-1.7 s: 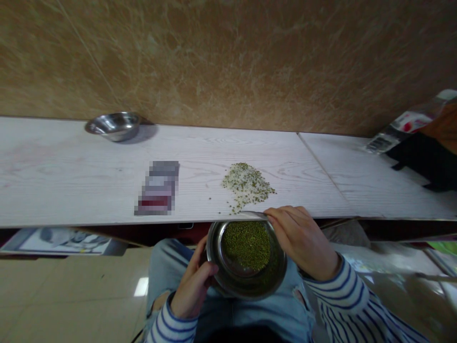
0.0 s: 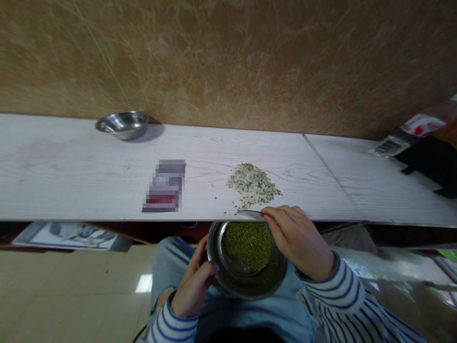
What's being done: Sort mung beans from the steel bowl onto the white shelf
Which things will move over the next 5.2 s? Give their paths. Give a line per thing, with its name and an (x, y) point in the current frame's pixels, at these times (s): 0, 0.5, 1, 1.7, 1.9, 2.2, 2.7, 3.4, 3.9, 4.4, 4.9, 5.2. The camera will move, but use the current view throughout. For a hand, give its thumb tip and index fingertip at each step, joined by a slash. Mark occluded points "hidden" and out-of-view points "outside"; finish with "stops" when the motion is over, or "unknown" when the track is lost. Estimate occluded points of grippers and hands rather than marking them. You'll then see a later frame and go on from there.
steel bowl of mung beans: (247, 259) (247, 258) (245, 258) (240, 258) (234, 257) (221, 254) (234, 254) (238, 255) stops
small knife: (253, 213) (248, 210) (255, 199) (248, 195) (236, 192) (221, 202) (236, 216) (268, 195) (261, 198) (255, 195) (246, 201) (254, 202)
left hand: (217, 264)/(215, 233) (217, 263)/(214, 233) (215, 264)/(213, 233) (211, 264)/(207, 234) (203, 264)/(201, 235) (190, 261)/(189, 233) (203, 261)/(202, 233) (211, 262)/(208, 238) (213, 255)/(210, 233) stops
right hand: (269, 219)/(261, 214) (261, 216)/(254, 210) (267, 204)/(263, 199) (258, 200)/(254, 195) (247, 196)/(243, 191) (234, 203)/(225, 201) (253, 222)/(245, 216) (282, 204)/(275, 195) (272, 205)/(266, 196) (266, 203)/(260, 195) (259, 206)/(252, 200) (267, 207)/(261, 200)

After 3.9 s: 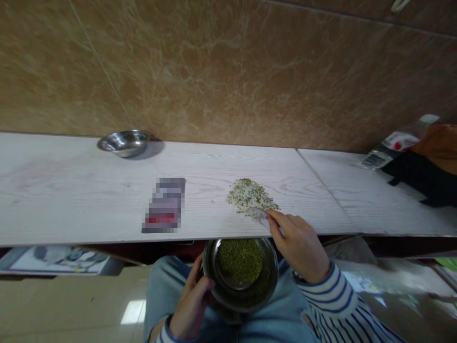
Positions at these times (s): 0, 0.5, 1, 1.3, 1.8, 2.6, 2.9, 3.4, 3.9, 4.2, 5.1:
small knife: (260, 213) (254, 211) (246, 217) (254, 218) (256, 224) (257, 214) (253, 217) (255, 224) (252, 217) (251, 215) (246, 218)
right hand: (272, 220)/(265, 212) (266, 219)/(259, 211) (259, 223)/(251, 216) (267, 223)/(260, 216) (269, 229)/(261, 220) (270, 221)/(263, 212) (266, 223)/(259, 214) (268, 229)/(260, 220) (267, 223)/(260, 214) (265, 222)/(257, 213) (260, 222)/(252, 214)

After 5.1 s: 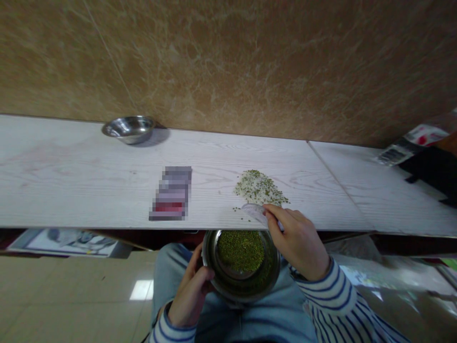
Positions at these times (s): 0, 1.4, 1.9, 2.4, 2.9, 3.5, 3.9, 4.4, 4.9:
steel bowl of mung beans: (241, 264) (249, 267) (251, 266) (257, 265) (255, 264) (252, 264) (256, 267) stops
small knife: (256, 211) (268, 216) (258, 189) (264, 179) (270, 163) (260, 171) (264, 178) (266, 188) (267, 194)
left hand: (213, 268)/(208, 241) (221, 271)/(216, 241) (223, 268)/(217, 241) (228, 266)/(221, 239) (227, 264)/(220, 238) (224, 267)/(215, 240) (227, 271)/(219, 240) (228, 274)/(222, 244) (229, 273)/(221, 243)
right hand: (270, 215)/(262, 207) (283, 219)/(274, 212) (268, 190)/(261, 186) (275, 182)/(269, 178) (280, 165)/(276, 162) (269, 170)/(264, 169) (273, 177)/(267, 176) (276, 189)/(268, 186) (278, 196)/(270, 192)

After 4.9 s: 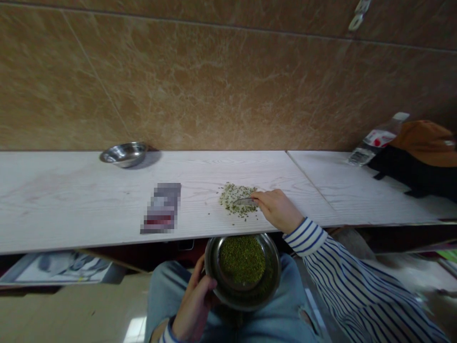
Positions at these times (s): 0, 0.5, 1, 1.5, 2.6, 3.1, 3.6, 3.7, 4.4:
steel bowl of mung beans: (243, 271) (246, 270) (252, 269) (252, 272) (246, 273) stops
small knife: (246, 200) (259, 207) (274, 208) (273, 214) (265, 215) (262, 214) (263, 218) (264, 220) (258, 220)
left hand: (215, 278)/(210, 252) (218, 278)/(214, 251) (225, 277)/(219, 249) (224, 279)/(219, 250) (217, 281)/(214, 252) stops
right hand: (255, 201)/(249, 198) (273, 210)/(264, 206) (286, 212)/(281, 207) (286, 218)/(279, 214) (277, 218)/(270, 214) (275, 216)/(266, 212) (277, 219)/(269, 215) (278, 221)/(269, 217) (271, 225)/(265, 218)

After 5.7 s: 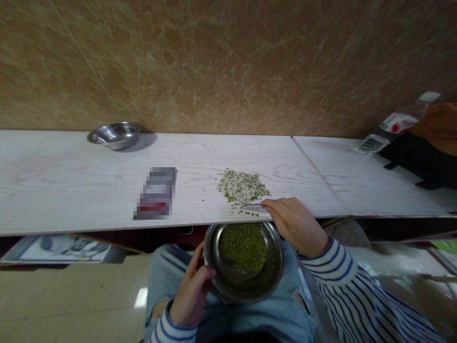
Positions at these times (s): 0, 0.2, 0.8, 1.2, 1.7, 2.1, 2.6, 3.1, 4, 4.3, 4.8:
steel bowl of mung beans: (243, 261) (243, 261) (248, 260) (245, 260) (232, 259) (214, 256) (207, 256) (223, 255) (237, 256) stops
small knife: (254, 207) (256, 206) (251, 217) (246, 209) (235, 207) (205, 193) (203, 224) (239, 209) (243, 182) (238, 191) (244, 200)
left hand: (213, 267)/(211, 239) (214, 268)/(210, 239) (218, 268)/(215, 237) (216, 268)/(213, 238) (203, 265)/(201, 237) (183, 266)/(182, 239) (175, 266)/(175, 239) (194, 262)/(192, 238) (209, 260)/(207, 237) stops
right hand: (268, 210)/(261, 204) (269, 210)/(262, 205) (267, 222)/(256, 215) (261, 214)/(253, 208) (248, 214)/(241, 206) (214, 196)/(211, 192) (219, 225)/(208, 222) (251, 212)/(245, 207) (254, 185)/(248, 180) (252, 194)/(243, 190) (259, 203)/(249, 199)

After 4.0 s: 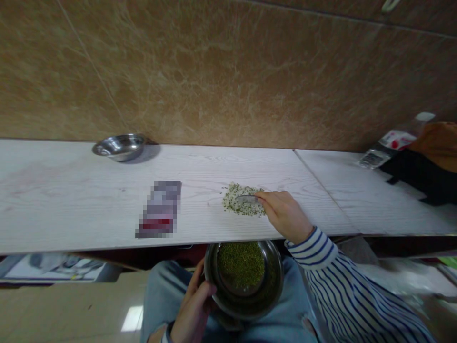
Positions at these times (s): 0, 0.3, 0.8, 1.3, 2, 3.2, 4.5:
small knife: (249, 198) (244, 207) (251, 217) (257, 216) (252, 220) (244, 240) (272, 181)
right hand: (261, 201)/(254, 196) (259, 211)/(250, 206) (267, 221)/(257, 216) (273, 224)/(263, 217) (268, 225)/(258, 218) (262, 243)/(249, 238) (281, 185)/(276, 181)

